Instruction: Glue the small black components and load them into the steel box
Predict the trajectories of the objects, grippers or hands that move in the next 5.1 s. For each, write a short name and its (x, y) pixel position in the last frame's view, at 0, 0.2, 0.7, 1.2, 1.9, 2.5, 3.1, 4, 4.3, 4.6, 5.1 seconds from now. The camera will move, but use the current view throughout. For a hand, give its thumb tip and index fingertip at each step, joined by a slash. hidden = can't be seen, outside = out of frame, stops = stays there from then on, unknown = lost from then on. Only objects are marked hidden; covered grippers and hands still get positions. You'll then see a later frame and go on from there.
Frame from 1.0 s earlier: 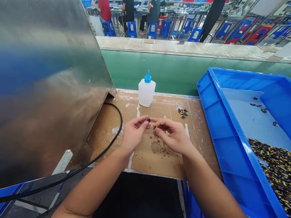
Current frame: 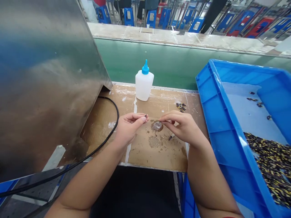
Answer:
small black and yellow insert: (160, 122) (157, 123) (158, 123) (159, 121) (159, 120) (152, 122) (151, 122) (149, 121) (150, 121) (150, 120) (149, 119)
left hand: (147, 118)/(144, 118) (146, 118)/(144, 119) (145, 118)/(142, 119) (146, 119)/(143, 120) (146, 119)/(142, 120) (147, 120)/(144, 121) (148, 120)/(144, 122) (149, 121)/(146, 121) (148, 122)/(146, 121) (149, 122)/(149, 119) (148, 122)/(151, 118)
right hand: (164, 120)/(160, 122) (162, 123)/(158, 124) (163, 123)/(159, 124) (163, 121)/(159, 122) (162, 119)/(160, 119) (152, 125)/(152, 124) (152, 125)/(151, 124) (152, 124)/(151, 124) (152, 124)/(151, 124) (153, 123)/(150, 123) (154, 121)/(151, 120)

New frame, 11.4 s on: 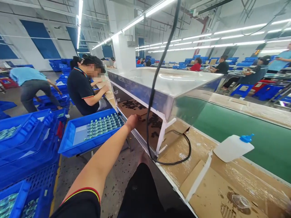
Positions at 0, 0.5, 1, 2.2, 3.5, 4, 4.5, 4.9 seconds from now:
small black and yellow insert: hidden hidden hidden (251, 175) (266, 200) (261, 195) (257, 197) (255, 197)

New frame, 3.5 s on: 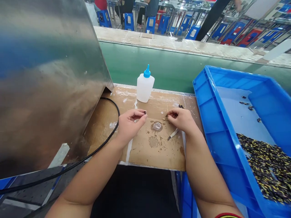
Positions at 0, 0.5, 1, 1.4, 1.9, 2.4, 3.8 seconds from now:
small black plastic shell: (145, 112) (145, 113) (146, 113) (146, 114) (146, 113) (147, 114) (149, 118)
small black and yellow insert: (166, 116) (164, 114) (161, 123) (160, 124) (159, 124) (162, 123) (152, 120)
right hand: (170, 117)/(166, 116) (166, 115)/(164, 115) (165, 124)/(162, 125) (164, 125)/(162, 126) (165, 124)/(162, 126) (167, 123)/(165, 125) (153, 125)/(153, 121)

